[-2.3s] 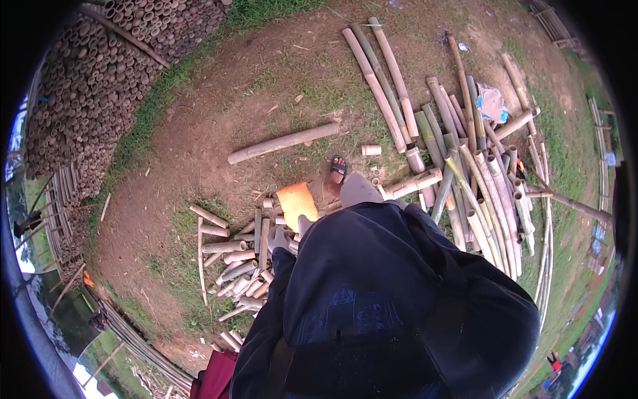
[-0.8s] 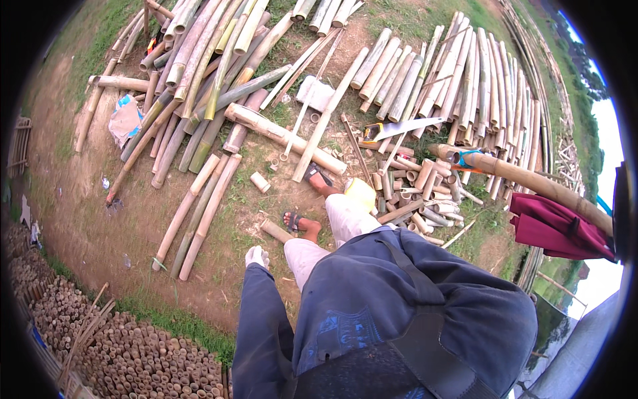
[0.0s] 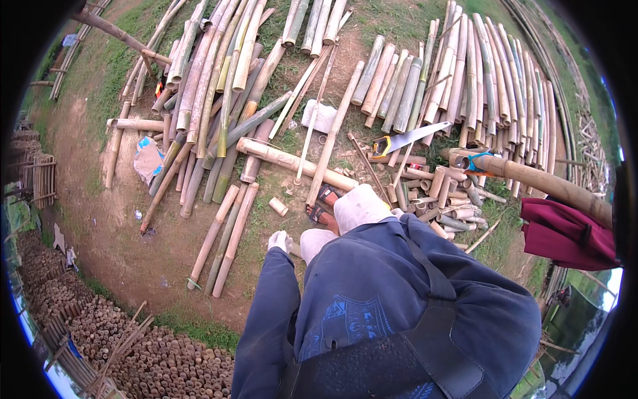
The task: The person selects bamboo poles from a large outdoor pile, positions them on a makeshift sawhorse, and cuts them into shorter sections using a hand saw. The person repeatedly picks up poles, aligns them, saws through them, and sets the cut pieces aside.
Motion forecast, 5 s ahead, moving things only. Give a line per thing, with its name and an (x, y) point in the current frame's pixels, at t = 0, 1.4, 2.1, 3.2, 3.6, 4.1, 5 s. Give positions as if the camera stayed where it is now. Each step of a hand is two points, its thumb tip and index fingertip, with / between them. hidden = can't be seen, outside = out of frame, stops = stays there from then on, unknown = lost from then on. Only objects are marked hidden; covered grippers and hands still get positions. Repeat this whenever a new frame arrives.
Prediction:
thick tan long bamboo pole: (336, 19) (336, 19) (332, 23) (351, 21) (348, 34) stops
left hand: (283, 229)/(281, 230) (304, 126)/(297, 130) (333, 45)/(320, 37) (347, 58)/(339, 54) (344, 103)/(328, 95) (323, 60)/(305, 60) (334, 67)/(318, 64)
right hand: (385, 209)/(385, 211) (375, 121)/(379, 118) (374, 103)/(378, 103) (380, 115)/(382, 114) (377, 117)/(381, 116) (372, 108)/(375, 107) (380, 114)/(382, 111)

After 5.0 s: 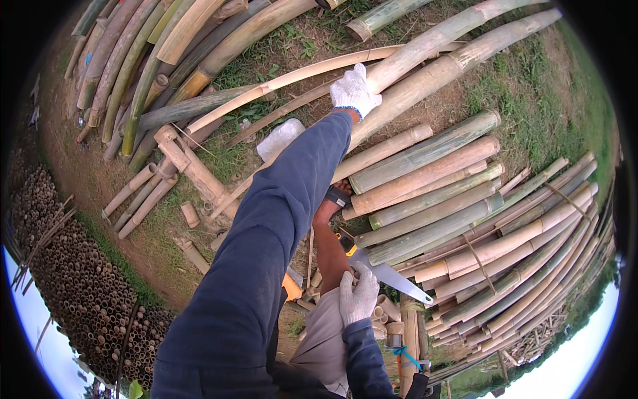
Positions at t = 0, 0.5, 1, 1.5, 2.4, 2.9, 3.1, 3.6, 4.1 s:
pale yellow-green long bamboo pole: (439, 38) (403, 42) (445, 29) stops
grey-green long bamboo pole: (391, 12) (391, 12) (391, 12) outside (396, 28) stops
green long bamboo pole: outside outside outside outside outside outside outside outside (360, 20)
left hand: (379, 98)/(358, 70) (275, 171)/(259, 159) (346, 60)/(337, 33) (379, 53)/(361, 28) (237, 171)/(233, 154) (342, 7)/outside (337, 10)/outside (342, 38)/(338, 25) (251, 143)/(231, 112)
right hand: (347, 274)/(357, 265) (334, 278)/(345, 269) (347, 258)/(358, 249) (361, 263)/(369, 252) (332, 269)/(341, 258) (357, 252)/(363, 241) (359, 254)/(365, 242) (342, 268)/(350, 257) (341, 260)/(349, 249)

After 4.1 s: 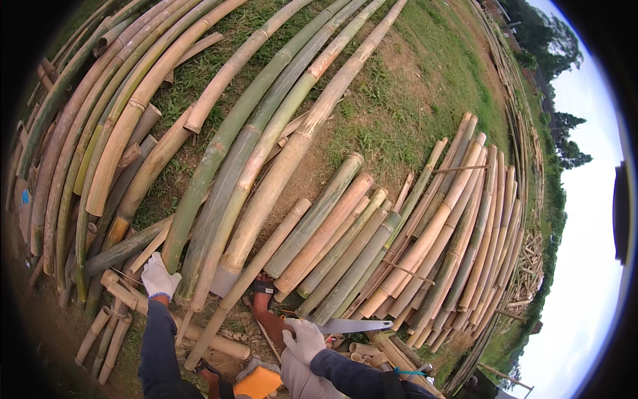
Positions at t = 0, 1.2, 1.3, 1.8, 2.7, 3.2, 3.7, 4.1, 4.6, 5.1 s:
green long bamboo pole: (221, 142) hidden hidden hidden hidden hidden hidden (230, 313) stops
pinkish-tan long bamboo pole: (237, 60) hidden hidden (152, 290) hidden hidden hidden (175, 215) stops
orange seat cushion: (257, 382) (257, 382) (257, 382) (257, 382) (257, 382) (243, 386) (249, 392) hidden hidden hidden
left hand: (179, 270)/(155, 249) (220, 132)/(215, 120) (216, 143)/(213, 134) (163, 306)/(144, 294) outside (245, 395)/(238, 387) (204, 370)/(196, 362) (171, 357)/(162, 350) (153, 365)/(142, 360) (168, 383)/(160, 377)
right hand: (286, 332)/(289, 322) (298, 335)/(298, 323) (296, 339)/(296, 327) (283, 355)/(284, 344) (252, 385)/(254, 377) (264, 373)/(267, 359) (297, 393)/(302, 379) (278, 370)/(279, 363) (308, 359)/(314, 355) (318, 336)/(325, 329)

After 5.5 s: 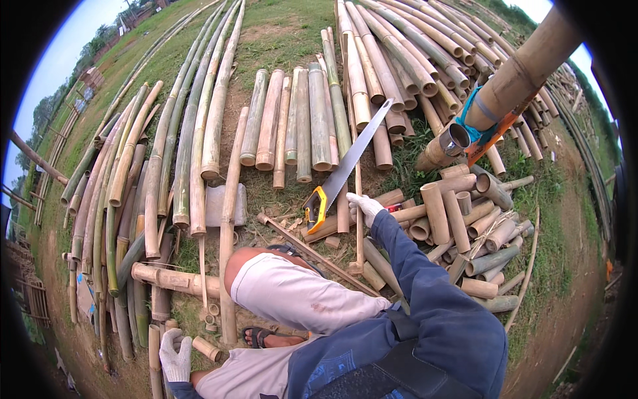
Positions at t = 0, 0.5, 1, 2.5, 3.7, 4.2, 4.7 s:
thin bamboo stick with block end: (359, 190) (372, 163) (371, 163) (358, 174) (360, 184) stops
long split bamboo slat: (341, 190) (341, 190) (341, 190) (341, 190) (333, 155) (335, 133) (355, 135)
left hand: (189, 340)/(179, 333) (192, 345)/(182, 338) (186, 344)/(177, 338) (182, 350)/(174, 345) (187, 347)/(179, 342) (185, 346)/(178, 340) (185, 350)/(178, 345)
right hand: (346, 194)/(352, 196) (370, 176)/(376, 183) (367, 177)/(374, 184) (350, 218)/(361, 200) (330, 192)/(340, 192) (331, 178)/(344, 174) (360, 190)/(373, 179)

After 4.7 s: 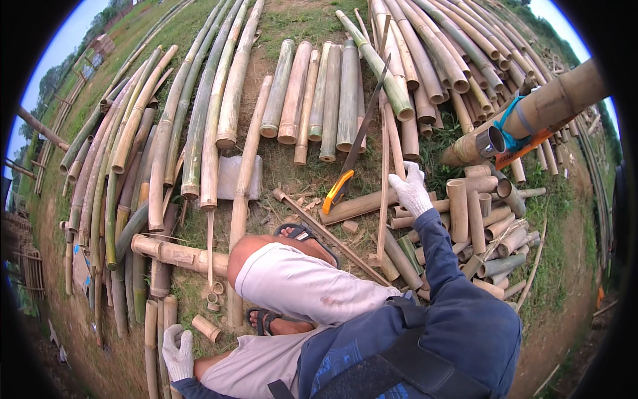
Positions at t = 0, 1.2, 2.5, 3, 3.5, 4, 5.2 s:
long split bamboo slat: (391, 120) (387, 95) (276, 92) (97, 298) (182, 391) (222, 371) (224, 290)
left hand: (188, 333)/(180, 328) (186, 329)/(178, 323) (176, 330)/(164, 322) (95, 361)/(89, 307) (164, 387)/(168, 373) (214, 371)/(225, 368) (219, 342)/(225, 345)
right hand: (389, 177)/(402, 167) (415, 122)/(384, 125) (306, 212)/(292, 139) (301, 238)/(268, 213) (254, 238)/(225, 237) (261, 216)/(248, 216) (271, 268)/(267, 261)

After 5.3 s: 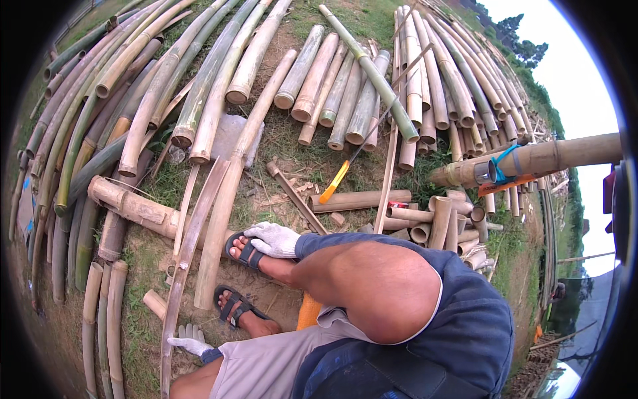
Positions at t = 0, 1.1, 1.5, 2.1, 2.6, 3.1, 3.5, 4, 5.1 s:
grey-green long bamboo pole: (205, 77) (205, 77) (205, 77) (205, 77) (205, 77) (205, 77) (202, 66) (202, 60) (165, 179)
long split bamboo slat: (185, 261) (129, 252) (129, 252) (129, 252) (129, 252) (129, 252) (129, 252) (129, 252) (130, 216)
thin bamboo strip with ring end: (185, 208) (185, 208) (207, 173) (213, 159) (216, 152) (224, 166) stops
medium-length tan bamboo pole: (235, 170) (234, 180) (243, 163) (245, 154) (245, 159) (246, 161) (244, 161) (243, 162) (242, 178)
left hand: (168, 324)/(173, 327) (153, 273)/(151, 271) (201, 235)/(196, 235) (205, 219)/(197, 212) (209, 203)/(203, 198) (215, 176)/(207, 165) (206, 125)/(178, 116) (205, 131)/(181, 125) (163, 289)/(133, 265)
right hand: (253, 242)/(247, 234) (203, 247)/(194, 237) (211, 244)/(212, 233) (221, 219)/(213, 208) (229, 221)/(220, 212) (233, 226)/(222, 215) (227, 225)/(219, 214) (222, 222)/(216, 212) (227, 220)/(218, 210)

